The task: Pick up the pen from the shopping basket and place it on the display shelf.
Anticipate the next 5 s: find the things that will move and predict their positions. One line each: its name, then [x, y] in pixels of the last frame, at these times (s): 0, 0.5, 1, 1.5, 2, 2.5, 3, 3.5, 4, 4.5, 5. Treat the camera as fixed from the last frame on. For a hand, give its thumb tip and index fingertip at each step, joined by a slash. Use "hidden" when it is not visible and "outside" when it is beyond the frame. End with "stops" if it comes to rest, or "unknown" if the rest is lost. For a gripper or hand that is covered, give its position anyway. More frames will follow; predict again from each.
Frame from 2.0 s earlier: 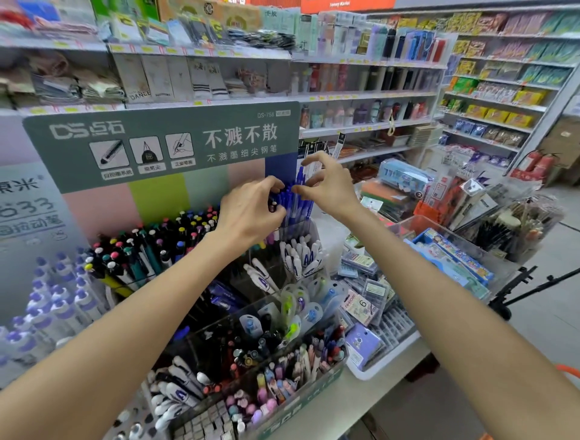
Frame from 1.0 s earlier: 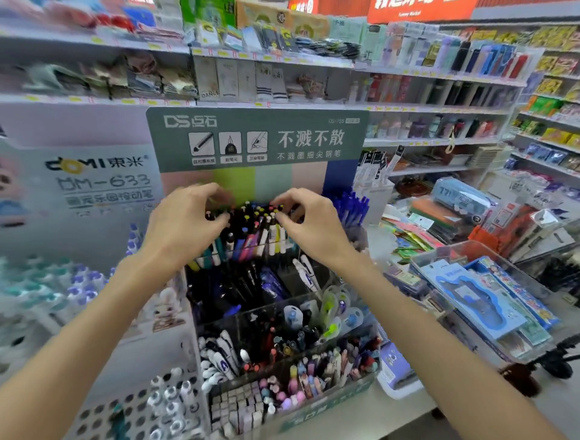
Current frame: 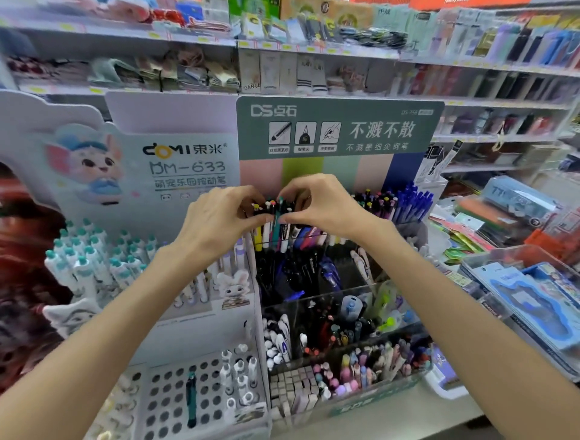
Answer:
bunch of multicolored pens with black tops: [283, 230] [279, 234] [279, 232] [280, 232] [299, 224] [313, 227] [307, 228] [307, 221] [309, 219] [310, 225] [309, 228]
left hand: [276, 213]/[266, 199] [273, 223]/[261, 211] [269, 223]/[261, 212] [272, 221]/[264, 207] [283, 219]/[276, 191] [308, 213]/[305, 201] [313, 223]/[302, 204] [309, 205]/[299, 189] [302, 212]/[306, 200] [314, 217]/[312, 196] [315, 218]/[313, 203]
right hand: [277, 224]/[278, 201] [273, 224]/[267, 206] [275, 222]/[273, 205] [276, 218]/[275, 208] [314, 185]/[312, 179] [325, 221]/[315, 194] [310, 225]/[307, 207] [312, 211]/[306, 186] [318, 216]/[310, 198] [331, 209]/[323, 192] [315, 218]/[308, 200]

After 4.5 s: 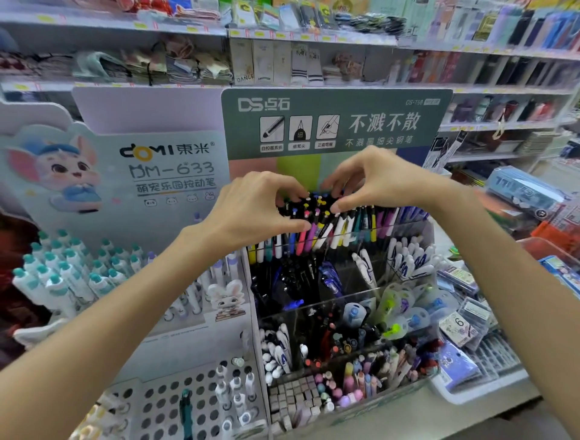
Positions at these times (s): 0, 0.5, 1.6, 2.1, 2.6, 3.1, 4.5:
bunch of multicolored pens with black tops: [308, 229] [308, 231] [308, 231] [334, 228] [330, 228] [335, 229] [339, 226]
left hand: [312, 221]/[310, 197] [314, 222]/[311, 205] [307, 207]/[302, 199] [331, 210]/[334, 201] [319, 211]/[326, 197] [342, 210]/[333, 195] [354, 201]/[345, 190]
right hand: [330, 212]/[321, 192] [313, 221]/[305, 201] [313, 223]/[310, 203] [360, 216]/[353, 197] [336, 224]/[332, 190] [360, 214]/[351, 193] [385, 178]/[379, 173]

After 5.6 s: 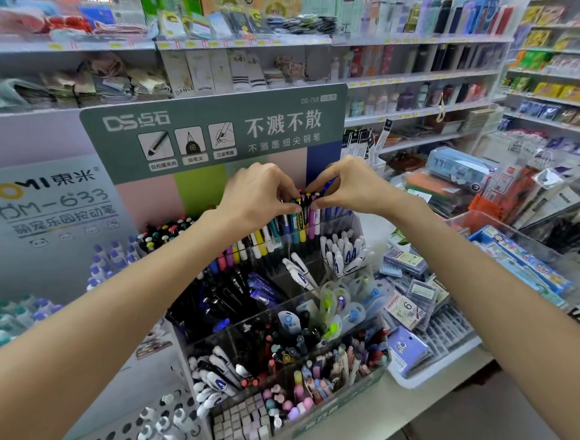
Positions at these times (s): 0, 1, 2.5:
bunch of multicolored pens with black tops: [263, 239] [235, 231] [235, 231]
left hand: [303, 204]/[298, 193] [345, 193]/[337, 180] [343, 191]/[334, 179]
right hand: [312, 208]/[306, 192] [351, 204]/[352, 183] [346, 202]/[341, 184]

